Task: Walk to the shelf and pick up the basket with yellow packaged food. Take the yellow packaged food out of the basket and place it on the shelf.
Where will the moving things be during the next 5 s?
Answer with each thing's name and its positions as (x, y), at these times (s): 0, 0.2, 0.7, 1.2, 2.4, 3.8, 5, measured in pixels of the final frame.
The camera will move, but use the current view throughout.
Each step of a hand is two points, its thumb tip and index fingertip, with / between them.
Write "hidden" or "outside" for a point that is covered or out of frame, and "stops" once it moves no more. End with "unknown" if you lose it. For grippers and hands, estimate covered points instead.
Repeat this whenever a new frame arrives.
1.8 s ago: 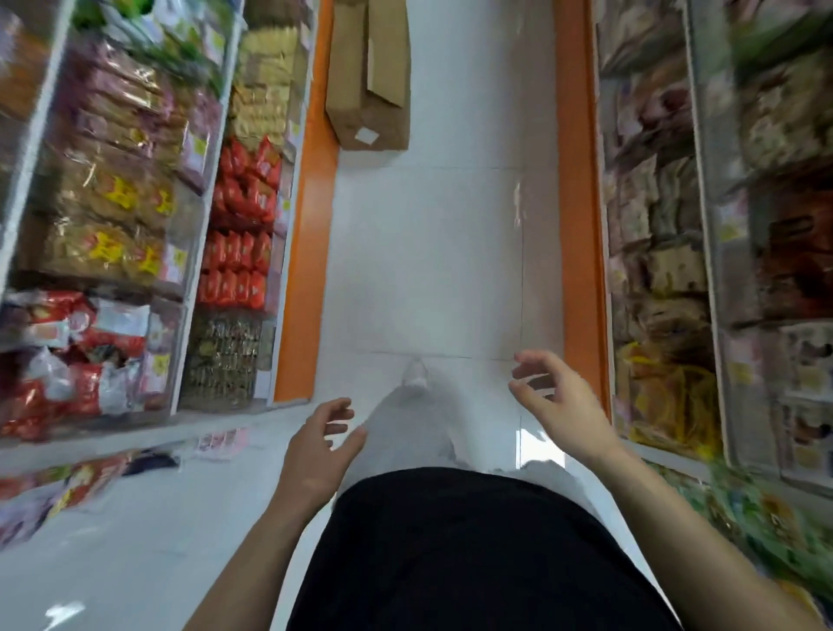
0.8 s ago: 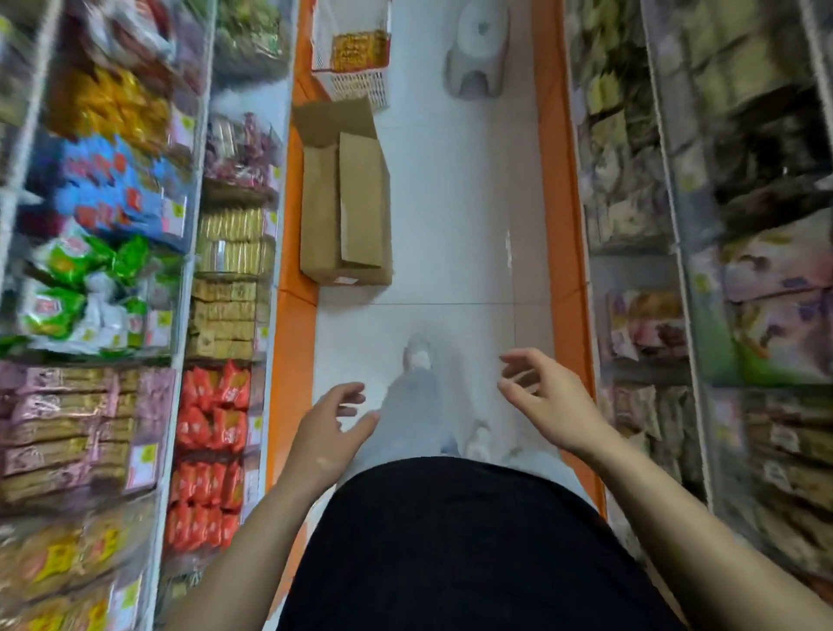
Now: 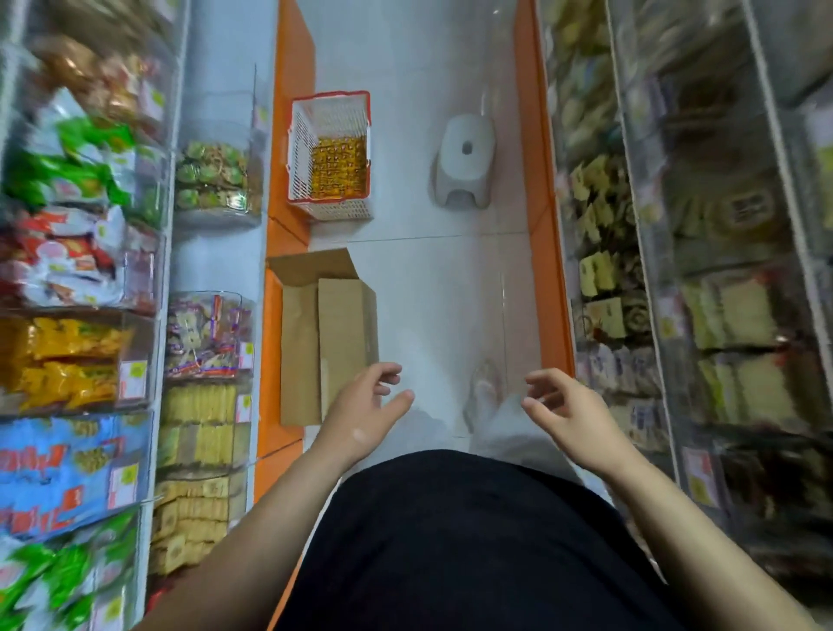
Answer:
yellow snack packet: hidden hidden hidden hidden hidden (320, 199) (312, 163)
left hand: (409, 390)/(401, 368) (383, 332)/(374, 316) (379, 121)/(372, 115) outside outside (324, 193)/(313, 206) (305, 147)/(306, 160)
right hand: (522, 400)/(523, 383) (494, 291)/(493, 276) (480, 121)/(482, 114) outside outside (329, 195)/(311, 194) (301, 143)/(305, 157)

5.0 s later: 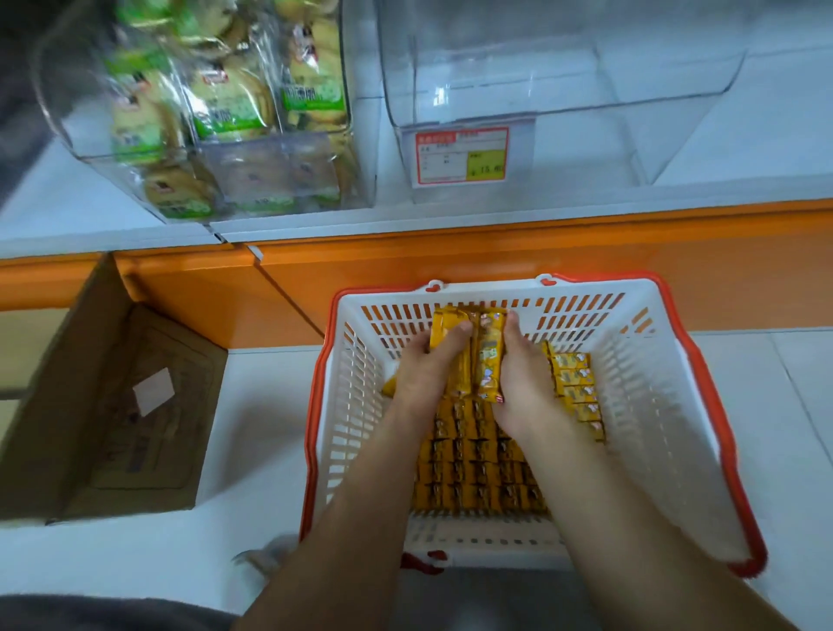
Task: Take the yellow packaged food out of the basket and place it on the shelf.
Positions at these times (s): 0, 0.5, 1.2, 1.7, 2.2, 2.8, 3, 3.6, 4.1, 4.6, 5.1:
yellow snack packet: (489, 354) (511, 338) (643, 131) outside (428, 8) outside stops
yellow snack packet: hidden hidden hidden hidden hidden hidden (334, 19) outside outside outside outside
yellow snack packet: (452, 349) (449, 332) (528, 200) (318, 69) (287, 50) (293, 70) (322, 77) (367, 83) (368, 87) (363, 69) (292, 63)
left hand: (471, 325)/(462, 329) (499, 314)/(441, 285) (613, 187)/(526, 111) (376, 39)/outside (340, 36)/outside (344, 60)/(296, 8) (375, 42)/(335, 15) (412, 27)/(403, 39) (419, 28)/(369, 23) (430, 54)/outside (349, 41)/outside
right hand: (507, 311)/(480, 325) (569, 268)/(517, 296) (716, 65)/(595, 110) outside outside outside (428, 1)/outside (466, 89)/(457, 25) (470, 51)/(452, 13) outside outside

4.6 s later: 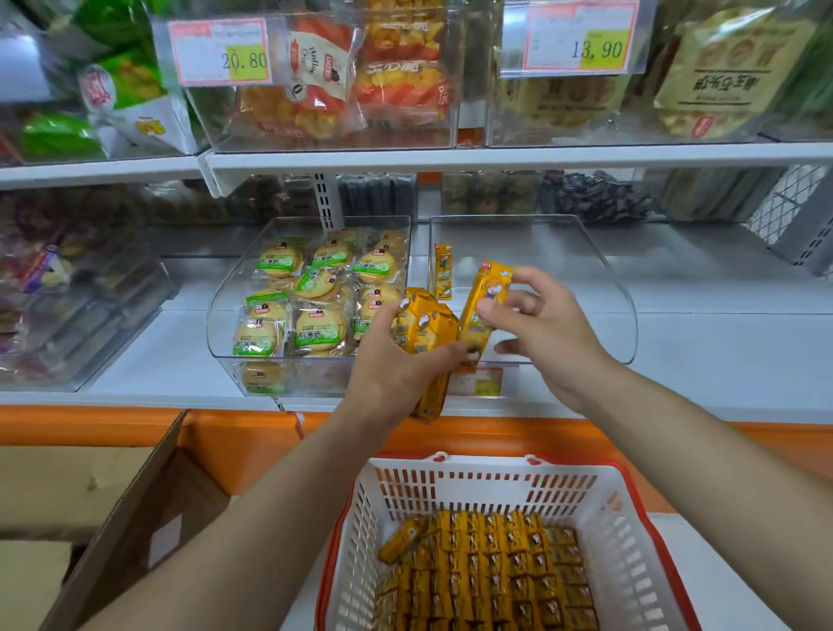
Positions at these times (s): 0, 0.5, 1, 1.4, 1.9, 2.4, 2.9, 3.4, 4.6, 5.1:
yellow snack packet: (483, 314) (471, 257) (456, 267) stops
yellow snack packet: hidden hidden hidden (400, 360) (451, 363) (492, 354) (508, 331) (490, 260) (470, 269) (470, 269)
yellow snack packet: (424, 346) (378, 329) (380, 337) (383, 336) (423, 335) (424, 336) (447, 343) (402, 316) (470, 329) (474, 341)
left hand: (463, 345)/(431, 311) (414, 323)/(375, 291) (415, 339)/(383, 308) (425, 343)/(383, 307) (477, 329)/(446, 332) (457, 323)/(444, 323) (476, 352)/(464, 342) (419, 315)/(392, 277) (466, 353)/(458, 310) (473, 323)/(457, 308)
right hand: (478, 300)/(486, 276) (467, 255)/(477, 236) (460, 266)/(466, 245) (462, 261)/(480, 247) (440, 397)/(449, 342) (517, 350)/(492, 340) (515, 310)/(512, 294) (492, 254)/(494, 239) (482, 313)/(474, 285) (482, 342)/(483, 279)

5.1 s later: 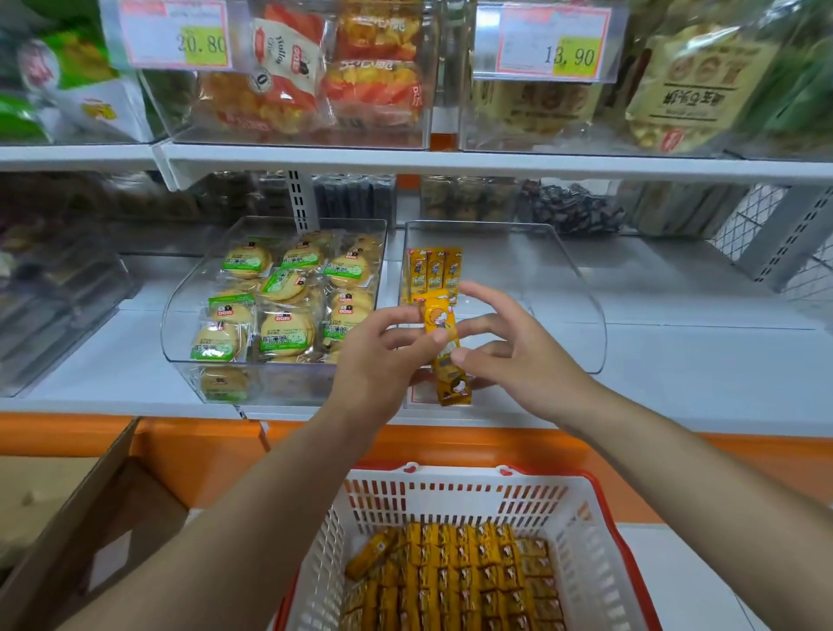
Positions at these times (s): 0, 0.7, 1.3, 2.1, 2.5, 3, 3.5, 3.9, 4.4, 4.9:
yellow snack packet: (445, 349) (480, 265) (457, 276) stops
yellow snack packet: hidden hidden hidden hidden hidden hidden hidden hidden (450, 535) (485, 514)
yellow snack packet: hidden hidden hidden hidden hidden (396, 551) (396, 561) (404, 555) (422, 532) (427, 491)
left hand: (444, 330)/(429, 313) (411, 336)/(382, 299) (393, 342)/(376, 299) (390, 341)/(372, 307) (416, 530)/(408, 515) (402, 563)/(381, 537) (394, 583)/(379, 539) (398, 582)/(386, 532) (432, 521)/(422, 504) (468, 482)/(436, 469)
right hand: (453, 349)/(455, 285) (488, 267)/(484, 236) (463, 273)/(463, 254) (475, 290)/(485, 265) (483, 536)/(484, 521) (411, 572)/(410, 520) (406, 577)/(412, 526) (410, 571)/(413, 523) (444, 506)/(447, 485) (484, 462)/(458, 473)

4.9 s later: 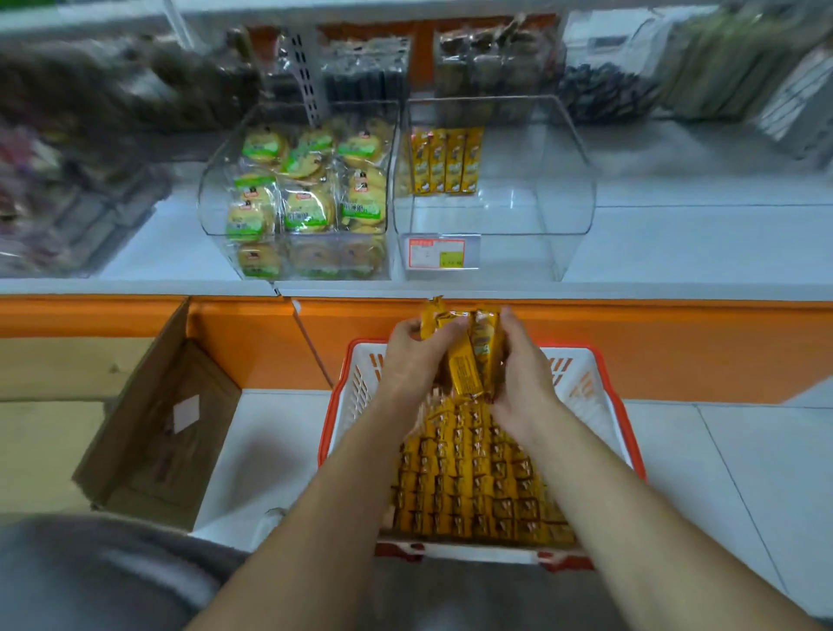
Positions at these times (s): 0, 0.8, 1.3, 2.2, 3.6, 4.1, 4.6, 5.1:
yellow snack packet: (487, 351) (521, 216) (497, 141) (487, 165) stops
yellow snack packet: (462, 358) (414, 244) (386, 206) (400, 193) (503, 156) (504, 161) (505, 168) (505, 168)
yellow snack packet: hidden hidden hidden hidden (392, 177) (394, 183) (405, 185) (498, 205)
yellow snack packet: (437, 336) (389, 209) (359, 169) (373, 160) (368, 159) (372, 167) (383, 168) (451, 185)
left hand: (471, 319)/(446, 323) (427, 200)/(392, 186) (390, 157)/(353, 147) (404, 141)/(374, 146) (398, 170)/(381, 148) (395, 176)/(375, 149) (408, 178)/(390, 155) (481, 194)/(475, 183)
right hand: (487, 311)/(465, 323) (514, 224)/(502, 190) (493, 135)/(505, 110) (487, 147)/(498, 134) (500, 151)/(526, 119) (510, 145)/(505, 133) (489, 152)/(498, 130) (510, 185)/(509, 161)

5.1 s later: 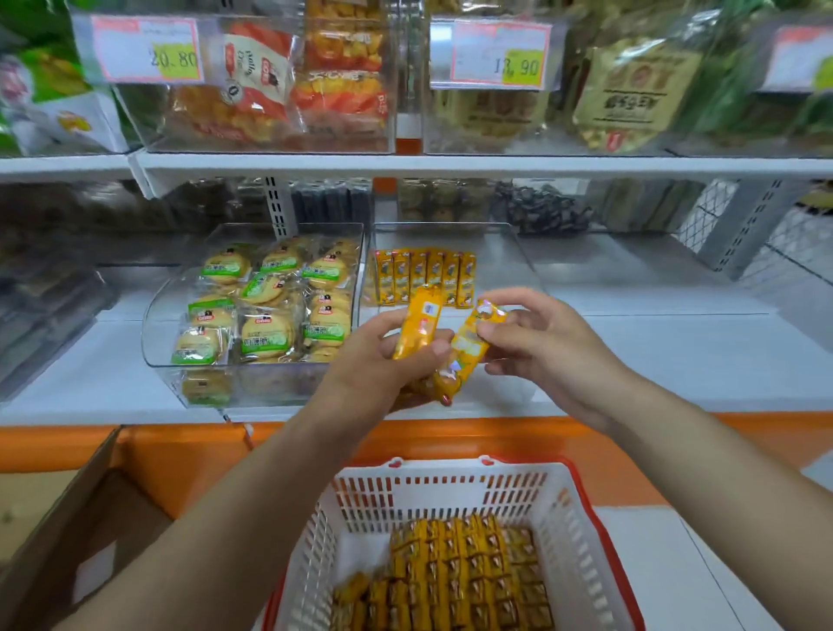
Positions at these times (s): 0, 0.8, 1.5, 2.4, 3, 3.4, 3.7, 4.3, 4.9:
yellow snack packet: (467, 351) (451, 369) (491, 263) (486, 273) (494, 271) (494, 271) (494, 271) (482, 278) (472, 274)
yellow snack packet: (418, 330) (409, 316) (390, 289) (406, 308) (473, 327) (518, 320) (533, 274) (500, 262) (488, 264)
left hand: (450, 344)/(442, 325) (434, 327)/(433, 313) (409, 297)/(395, 275) (425, 314)/(409, 296) (484, 361)/(476, 304) (515, 341)/(501, 311) (478, 279)/(472, 256) (487, 277)/(485, 255) (474, 267)/(470, 253)
right hand: (477, 330)/(475, 303) (440, 375)/(449, 325) (492, 264)/(496, 241) (493, 253)/(498, 234) (496, 304)/(494, 290) (527, 302)/(533, 280) (533, 264)/(543, 241) (501, 258)/(496, 238) (492, 256)/(487, 244)

